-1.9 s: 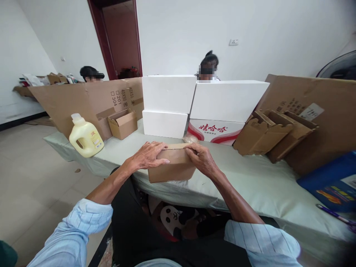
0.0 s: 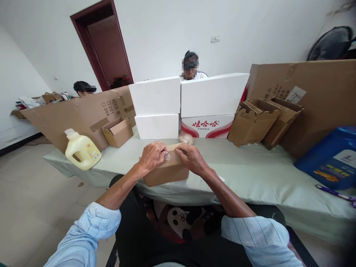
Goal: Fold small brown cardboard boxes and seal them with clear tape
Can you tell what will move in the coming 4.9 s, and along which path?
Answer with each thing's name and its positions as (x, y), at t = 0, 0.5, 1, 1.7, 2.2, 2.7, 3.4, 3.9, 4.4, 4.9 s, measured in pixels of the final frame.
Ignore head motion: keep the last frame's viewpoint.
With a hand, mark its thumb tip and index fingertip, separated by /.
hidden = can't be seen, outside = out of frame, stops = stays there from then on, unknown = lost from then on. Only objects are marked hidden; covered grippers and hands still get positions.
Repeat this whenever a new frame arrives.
small brown cardboard box: (166, 167) (167, 167) (166, 166) (167, 172) (172, 171) (177, 167) (177, 165) (173, 162) (169, 160) (168, 159)
left hand: (165, 152)/(165, 156) (167, 151)/(166, 156) (161, 144)/(157, 149) (169, 140)/(167, 141) (186, 137)/(186, 138) (185, 141)/(188, 141) (187, 139)/(186, 134) (174, 157)/(174, 155) (171, 150)/(170, 156) (167, 146)/(164, 150)
right hand: (177, 150)/(179, 156) (177, 150)/(178, 156) (181, 154)/(180, 160) (187, 168)/(184, 172) (193, 167)/(188, 169) (199, 163)/(194, 163) (198, 161)/(194, 160) (190, 155)/(187, 158) (185, 154)/(179, 151) (182, 153)/(176, 150)

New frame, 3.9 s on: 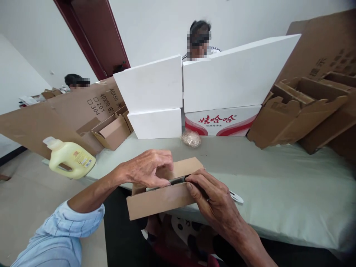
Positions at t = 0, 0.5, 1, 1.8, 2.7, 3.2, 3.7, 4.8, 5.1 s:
small brown cardboard box: (165, 191) (160, 186) (159, 184) (158, 186) (166, 184) (164, 190) (168, 182) (153, 209) (157, 208)
left hand: (168, 180)/(167, 178) (163, 171)/(162, 179) (158, 163)/(154, 170) (166, 144)/(159, 148) (191, 142)/(190, 143) (186, 144)/(193, 141) (140, 169)/(146, 174) (126, 194)/(138, 183) (137, 218)/(146, 188)
right hand: (191, 181)/(186, 186) (183, 177)/(175, 171) (179, 175)/(172, 168) (182, 182)/(174, 177) (188, 188)/(183, 182) (190, 192)/(182, 184) (193, 182)/(186, 173) (177, 239)/(177, 243) (170, 240)/(170, 236)

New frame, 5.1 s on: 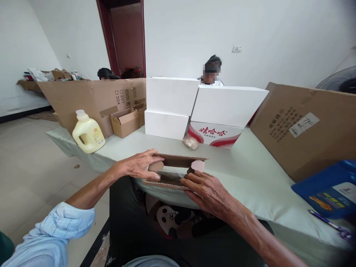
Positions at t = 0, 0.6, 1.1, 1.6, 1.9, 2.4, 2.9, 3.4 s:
small brown cardboard box: (174, 171) (174, 171) (177, 166) (178, 166) (231, 154) (279, 146) (258, 142) (262, 142)
left hand: (158, 177)/(165, 161) (147, 176)/(156, 153) (156, 153)/(146, 140) (160, 145)/(149, 132) (160, 145)/(155, 136) (159, 167)/(157, 164) (161, 171)/(158, 169) (160, 171)/(158, 169)
right hand: (184, 187)/(182, 187) (198, 177)/(200, 168) (203, 167)/(211, 156) (193, 186)/(199, 194) (235, 184)/(237, 195) (267, 168)/(267, 172) (245, 157)/(251, 157) (249, 160)/(254, 158)

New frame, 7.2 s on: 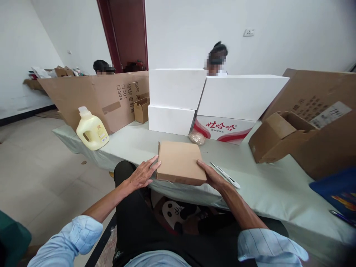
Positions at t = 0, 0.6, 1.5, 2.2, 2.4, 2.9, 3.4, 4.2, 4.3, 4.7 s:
small brown cardboard box: (180, 162) (184, 169) (179, 162) (179, 160) (178, 160) (179, 160) (179, 161) (178, 164) stops
white utility knife: (225, 175) (225, 175) (225, 175) (225, 175) (225, 175) (225, 175) (225, 175) (222, 172) (230, 166) (199, 172)
left hand: (150, 179)/(161, 162) (160, 186)/(159, 150) (163, 175)/(168, 156) (169, 151)/(170, 154) (169, 152)/(170, 153) (156, 142)/(157, 145) (140, 151)/(142, 143) (162, 180)/(165, 162) (161, 180)/(165, 163) (162, 183)/(166, 166)
right hand: (197, 160)/(191, 164) (206, 162)/(198, 170) (204, 163)/(202, 177) (191, 164)/(195, 146) (190, 165)/(195, 147) (190, 167)/(195, 148) (190, 169)/(196, 148) (229, 176)/(228, 178) (232, 171)/(230, 173) (201, 175)/(205, 179)

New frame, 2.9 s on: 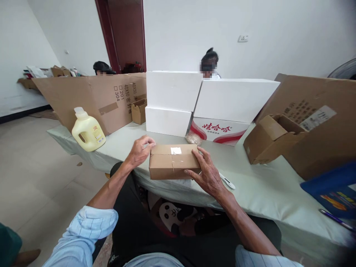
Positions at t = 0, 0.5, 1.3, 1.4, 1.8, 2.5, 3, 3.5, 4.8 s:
small brown cardboard box: (175, 161) (175, 162) (176, 165) (176, 166) (175, 168) (175, 169) (176, 169) (175, 168) (173, 165)
white utility knife: (227, 181) (227, 181) (217, 173) (225, 167) (192, 173) (186, 173) (189, 172) hidden (228, 185)
left hand: (153, 143)/(154, 146) (137, 152)/(139, 144) (158, 181)/(162, 163) (158, 181)/(161, 164) (158, 184)/(162, 167) (158, 185)/(162, 168) (158, 185)/(162, 168) (158, 185)/(161, 167) (161, 167)/(166, 154)
right hand: (186, 168)/(191, 149) (187, 170)/(192, 150) (224, 177)/(223, 179) (227, 172)/(226, 174) (197, 176)/(201, 180) (197, 175)/(197, 180) (198, 172)/(200, 177) unknown

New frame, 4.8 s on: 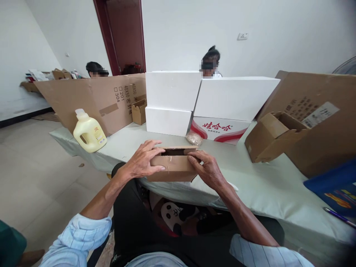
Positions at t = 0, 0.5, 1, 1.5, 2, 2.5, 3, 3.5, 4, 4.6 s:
small brown cardboard box: (173, 164) (172, 164) (171, 164) (172, 164) (172, 165) (169, 167) (174, 166) (181, 172) (184, 168) (188, 165)
left hand: (161, 167)/(166, 153) (172, 156)/(174, 158) (172, 153)/(173, 157) (173, 154)/(173, 157) (175, 156)/(174, 162) (170, 144)/(165, 148) (171, 132)/(166, 134) (188, 136)/(187, 134) (195, 139)/(197, 137) (197, 138)/(195, 135)
right hand: (190, 156)/(185, 157) (189, 154)/(183, 156) (188, 154)/(183, 156) (188, 154)/(184, 157) (188, 155)/(184, 157) (188, 158)/(185, 160) (195, 164)/(191, 165) (206, 171)/(200, 166) unknown

